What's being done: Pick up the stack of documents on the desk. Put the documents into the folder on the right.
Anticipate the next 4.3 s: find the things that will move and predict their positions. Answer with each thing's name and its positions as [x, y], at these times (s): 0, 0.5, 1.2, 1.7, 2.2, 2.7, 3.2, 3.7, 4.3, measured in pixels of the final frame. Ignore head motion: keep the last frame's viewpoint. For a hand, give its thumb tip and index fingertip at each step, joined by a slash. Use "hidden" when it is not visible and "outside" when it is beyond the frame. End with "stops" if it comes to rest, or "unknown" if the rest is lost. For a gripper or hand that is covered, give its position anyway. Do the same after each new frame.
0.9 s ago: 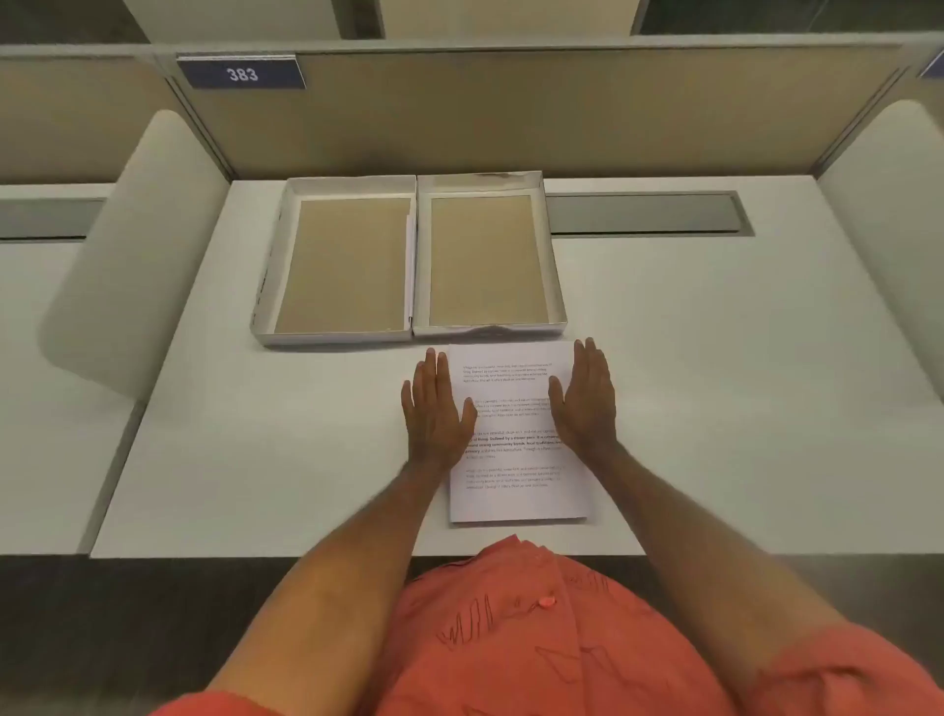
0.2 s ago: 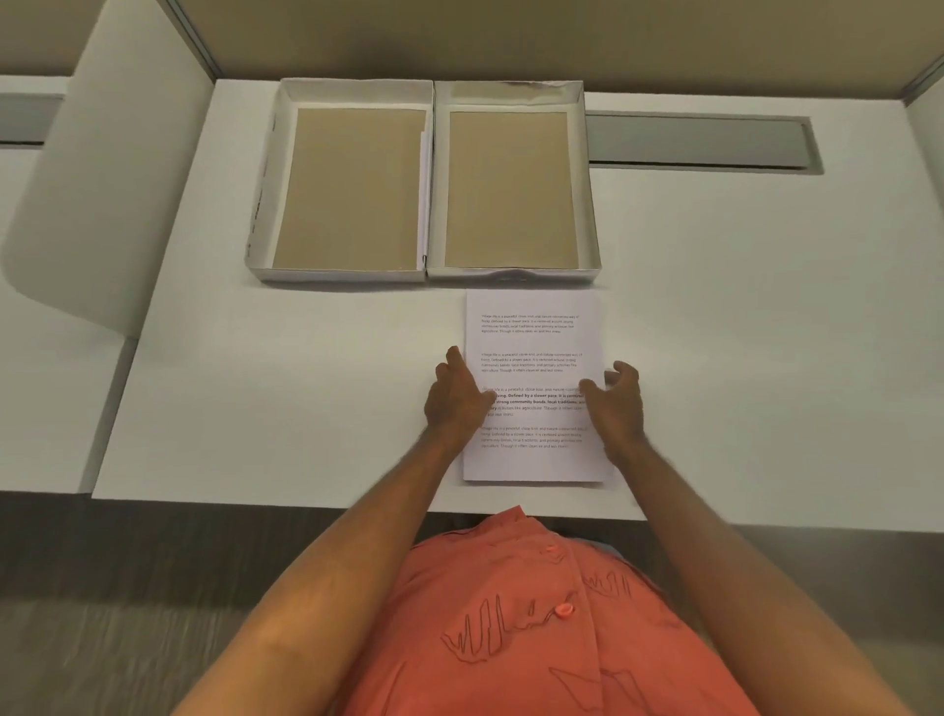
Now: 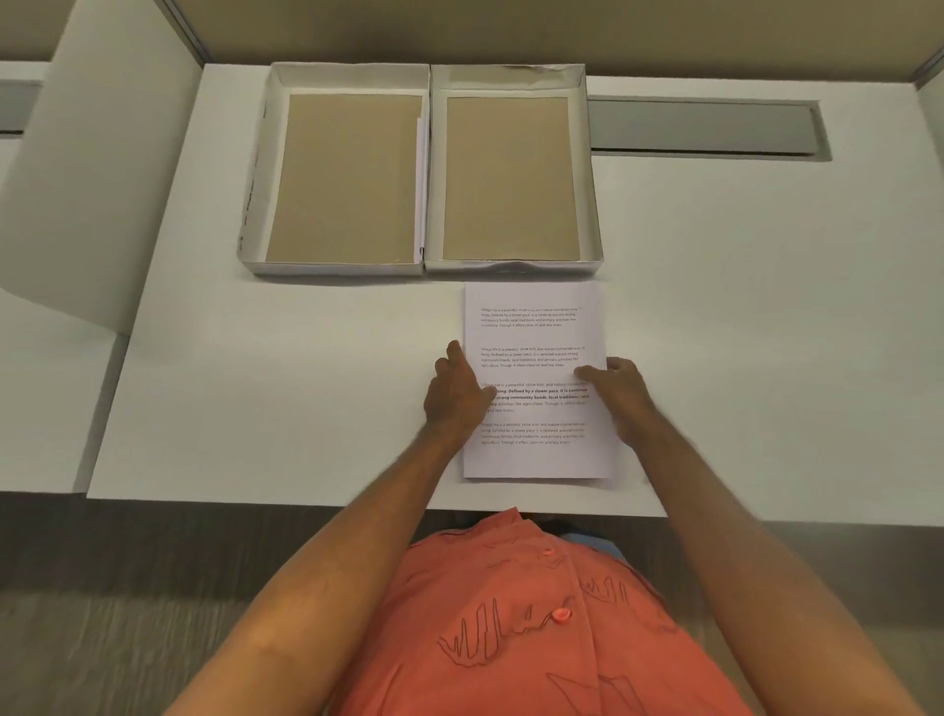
stack of printed white documents: [537, 378] [535, 375] [531, 356] [560, 364] [561, 359] [536, 183] [511, 141] [509, 160] [506, 164]
left hand: [494, 390]/[457, 352] [494, 390]/[460, 355] [480, 375]/[465, 341] [491, 376]/[501, 348] [482, 382]/[492, 368] [466, 244]/[465, 216] [464, 195]/[458, 186] [463, 218]/[445, 187] [461, 221]/[464, 177]
right hand: [577, 374]/[583, 369] [577, 374]/[579, 370] [587, 374]/[590, 343] [612, 390]/[616, 353] [586, 396]/[580, 373] [584, 237]/[585, 213] [565, 194]/[571, 184] [559, 210]/[569, 194] [541, 211]/[548, 185]

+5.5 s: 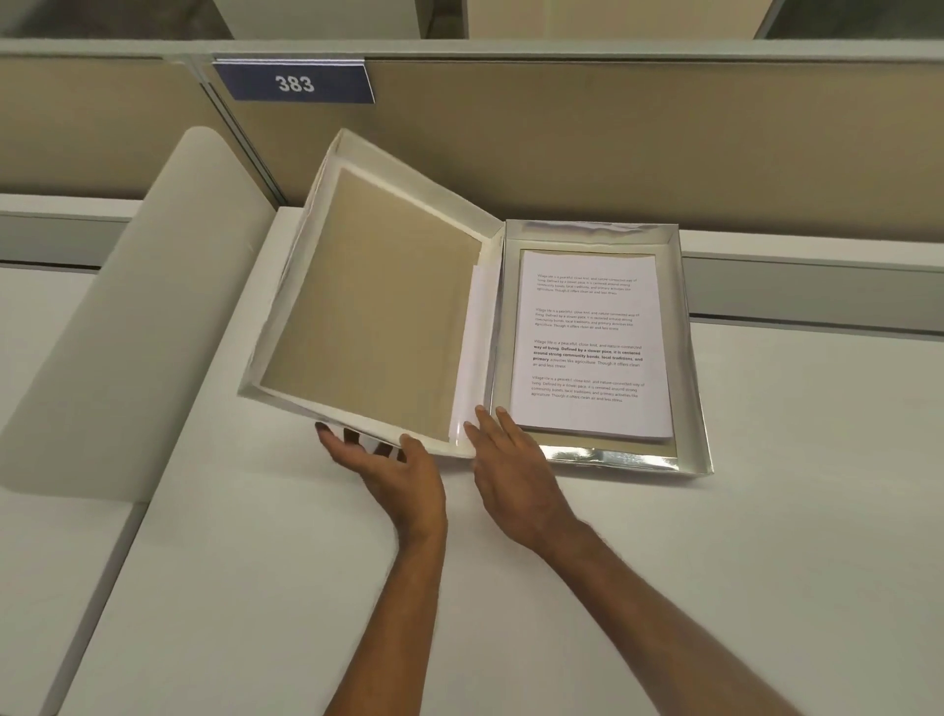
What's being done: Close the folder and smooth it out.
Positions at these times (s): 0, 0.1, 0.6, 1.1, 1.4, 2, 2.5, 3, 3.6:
cardboard box folder with floral lid: [487, 332] [491, 327] [585, 322] [597, 329] [600, 338] [601, 338] [599, 339] [599, 347] [608, 374]
left hand: [402, 440]/[321, 420] [426, 431]/[354, 404] [538, 451]/[545, 389] [572, 456]/[568, 393] [550, 464]/[518, 394] [524, 468]/[526, 407] [530, 467]/[525, 409] [553, 455]/[522, 395] [550, 475]/[525, 400]
right hand: [484, 459]/[470, 422] [486, 453]/[472, 420] [722, 394]/[703, 378] [720, 415]/[724, 394] [731, 432]/[707, 407] [729, 444]/[712, 467] [716, 444]/[717, 471] [704, 445]/[731, 426] [649, 500]/[682, 440]

